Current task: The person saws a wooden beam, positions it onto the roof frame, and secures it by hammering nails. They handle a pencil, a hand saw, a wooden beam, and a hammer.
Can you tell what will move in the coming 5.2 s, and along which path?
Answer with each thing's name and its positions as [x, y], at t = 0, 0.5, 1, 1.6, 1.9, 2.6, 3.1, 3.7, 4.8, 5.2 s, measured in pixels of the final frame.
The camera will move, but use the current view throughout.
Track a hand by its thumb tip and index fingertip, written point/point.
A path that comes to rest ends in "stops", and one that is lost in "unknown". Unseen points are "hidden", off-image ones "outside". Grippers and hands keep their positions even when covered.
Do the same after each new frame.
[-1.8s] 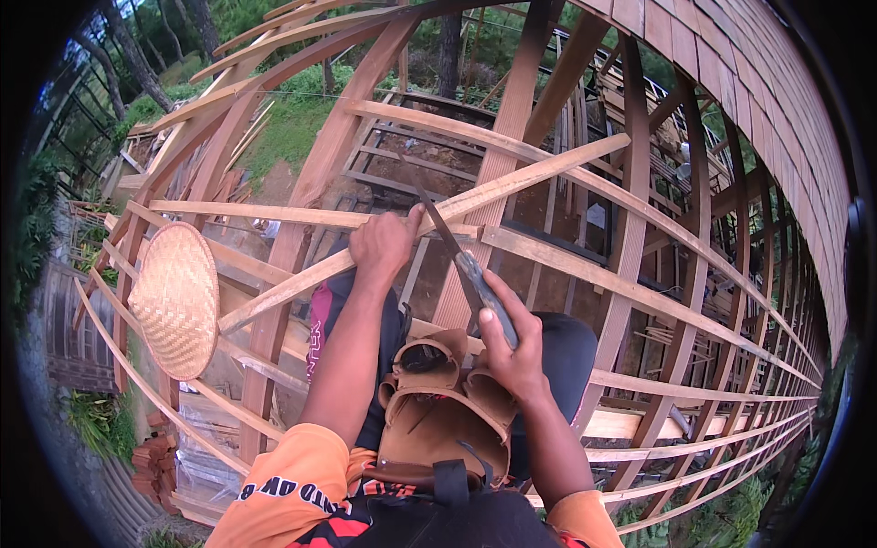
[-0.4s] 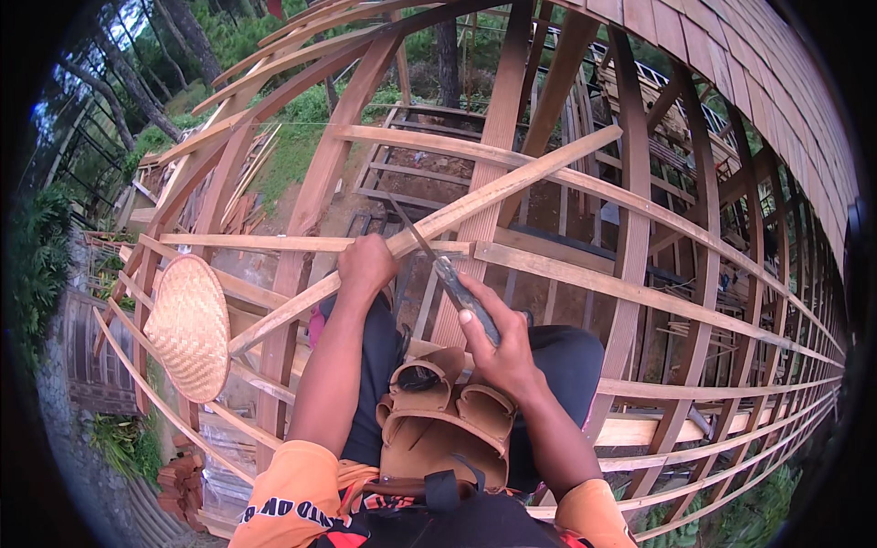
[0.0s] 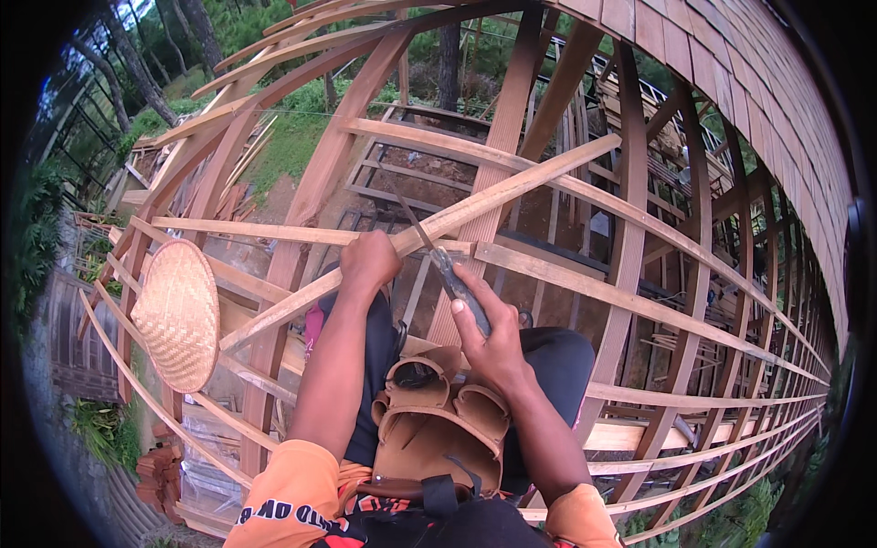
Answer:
hand saw: [438, 256] [449, 257] [447, 260] [474, 311] [468, 299] [464, 306] [429, 252] [504, 370] [437, 269] [431, 254]
light wooden beam: [418, 236] [421, 237] [421, 240] [416, 240] [418, 244] [412, 249] [431, 234] [421, 242] [424, 231] [435, 219]
left hand: [388, 260]/[382, 252] [395, 257]/[387, 249] [398, 264]/[389, 254] [389, 263]/[384, 255] [394, 263]/[389, 257] [384, 261]/[381, 257] [404, 279]/[382, 257] [401, 265]/[387, 255] [396, 268]/[380, 255] [394, 272]/[377, 257]
right hand: [460, 309]/[461, 275] [478, 308]/[482, 270] [476, 320]/[483, 280] [503, 375]/[505, 334] [500, 360]/[500, 320] [495, 370]/[495, 329] [438, 298]/[443, 253] [516, 435]/[528, 384] [439, 306]/[446, 258] [433, 309]/[443, 251]

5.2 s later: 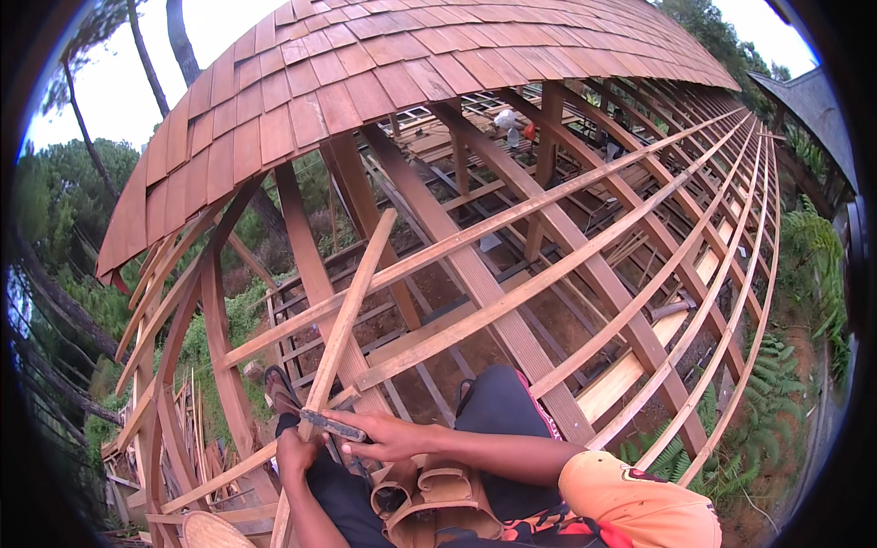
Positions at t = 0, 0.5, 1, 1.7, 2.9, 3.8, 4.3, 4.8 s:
hand saw: [315, 419] [391, 447] [362, 424] [375, 429] [311, 404] [333, 411] [316, 410] [319, 412]
light wooden beam: [323, 384] [323, 407] [322, 412] [322, 413] [327, 404] [328, 404] [327, 408] [324, 410]
right hand: [348, 449]/[321, 411] [448, 479]/[418, 440] [422, 452]/[395, 418] [432, 455]/[403, 423] [345, 427]/[323, 396] [375, 436]/[350, 409] [350, 431]/[325, 403] [360, 434]/[337, 406]

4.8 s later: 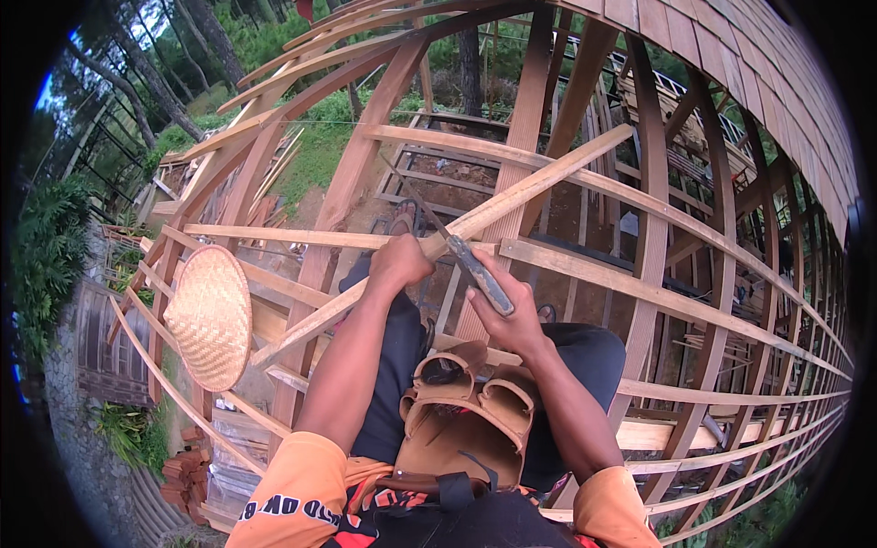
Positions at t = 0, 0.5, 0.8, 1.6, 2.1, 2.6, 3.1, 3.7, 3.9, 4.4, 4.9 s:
hand saw: [455, 245] [467, 250] [488, 283] [534, 360] [550, 360] [525, 335] [513, 325] [464, 241] [515, 331] [529, 349] [530, 346]
left hand: [427, 265]/[414, 256] [426, 264]/[414, 255] [431, 271]/[418, 266] [427, 268]/[417, 265] [438, 270]/[423, 270] [423, 268]/[416, 260] [427, 277]/[421, 268] [432, 267]/[426, 258] [423, 268]/[416, 269] [425, 267]/[415, 264] [437, 272]/[422, 272]
right hand: [474, 296]/[479, 253] [485, 303]/[488, 259] [511, 341]/[516, 298] [558, 423]/[568, 381] [569, 420]/[582, 379] [553, 397]/[562, 353] [537, 387]/[546, 343] [484, 280]/[490, 241] [538, 392]/[545, 347] [548, 400]/[556, 358] [549, 402]/[559, 358]

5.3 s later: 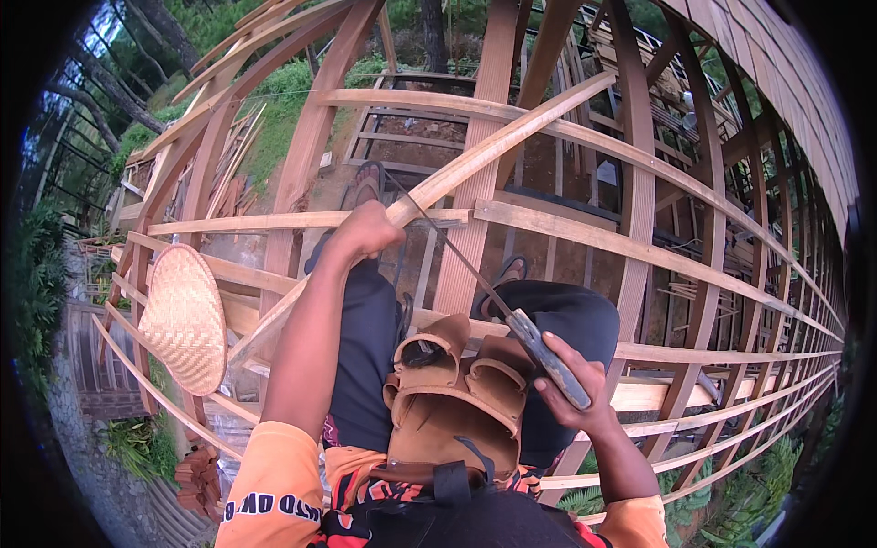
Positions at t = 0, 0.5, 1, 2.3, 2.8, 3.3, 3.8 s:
hand saw: [511, 316] [512, 316] [420, 222] [408, 220] [404, 216] [409, 220] [410, 211]
light wooden beam: [407, 208] [416, 209] [426, 184] [424, 177] [416, 180] stops
left hand: [397, 241]/[381, 243] [399, 234]/[385, 228] [392, 233]/[366, 221] [382, 227]/[360, 215] [382, 225]/[357, 211] [383, 229]/[359, 216] [383, 218]/[358, 208]
right hand: [529, 370]/[530, 324] [532, 378]/[541, 330] [426, 267]/[434, 217] [414, 270]/[419, 216] [415, 270]/[417, 213] [419, 273]/[422, 217] [415, 265]/[423, 207]

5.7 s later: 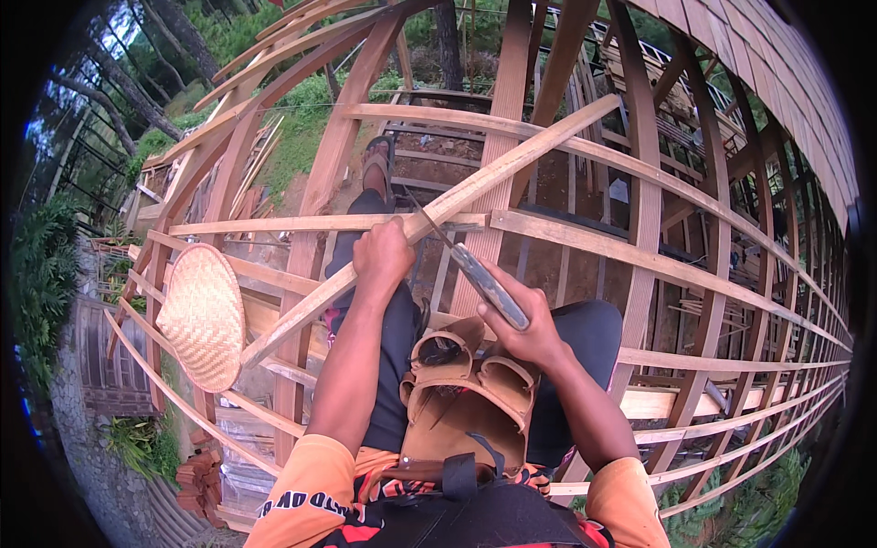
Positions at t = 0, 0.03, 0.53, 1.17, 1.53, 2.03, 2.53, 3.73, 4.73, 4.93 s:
hand saw: [458, 252] [474, 274] [521, 316] [472, 257] [504, 293] [492, 278] [479, 273] [476, 244] [673, 431] [648, 424]
light wooden beam: [422, 222] [419, 220] [420, 217] [420, 214] [440, 227] [431, 217] [430, 211] [443, 213] [454, 177] [440, 181]
left hand: [400, 243]/[398, 231] [398, 242]/[396, 229] [400, 237]/[400, 227] [401, 239]/[397, 228] [416, 245]/[407, 230] [417, 214]/[407, 253] [421, 209]/[406, 233] [438, 207]/[417, 243] [420, 208]/[415, 183] [413, 206]/[409, 182]
right hand: [492, 318]/[491, 267] [505, 335]/[502, 283] [541, 366]/[542, 315] [503, 319]/[502, 271] [532, 357]/[538, 304] [518, 334]/[519, 288] [499, 328]/[507, 277] [507, 310]/[508, 260] [623, 442]/[648, 433] [593, 440]/[617, 424]

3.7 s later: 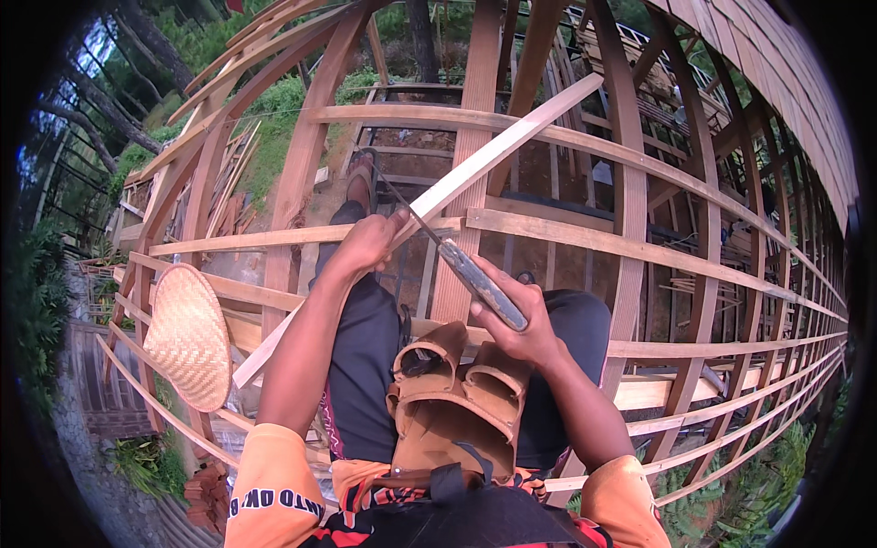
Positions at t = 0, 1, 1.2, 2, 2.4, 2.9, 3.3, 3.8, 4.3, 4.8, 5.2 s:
hand saw: [447, 248] [678, 422] [649, 415] [679, 405] stops
light wooden beam: [412, 216] [422, 177] [408, 182] [420, 208] [468, 318] [477, 323] [495, 320] [542, 221] [548, 141] [579, 112] [607, 208]
left hand: [406, 210]/[389, 249] [389, 212]/[383, 186] [381, 210]/[377, 186] [395, 243]/[377, 236] [448, 348]/[435, 326] [480, 340]/[450, 325] [482, 348]/[434, 314] [396, 303]/[351, 286] [356, 292]/[329, 276] [360, 299]/[333, 282] [390, 353]/[365, 290]
right hand: [484, 315]/[481, 263] [617, 434]/[642, 424] [587, 433]/[610, 415] [632, 357]/[661, 338] [723, 292]/[699, 256] [768, 305]/[759, 283] [765, 267]/[757, 261] [745, 133]/[733, 142] [732, 29]/[718, 49] [724, 26]/[712, 39] [752, 130]/[734, 124]

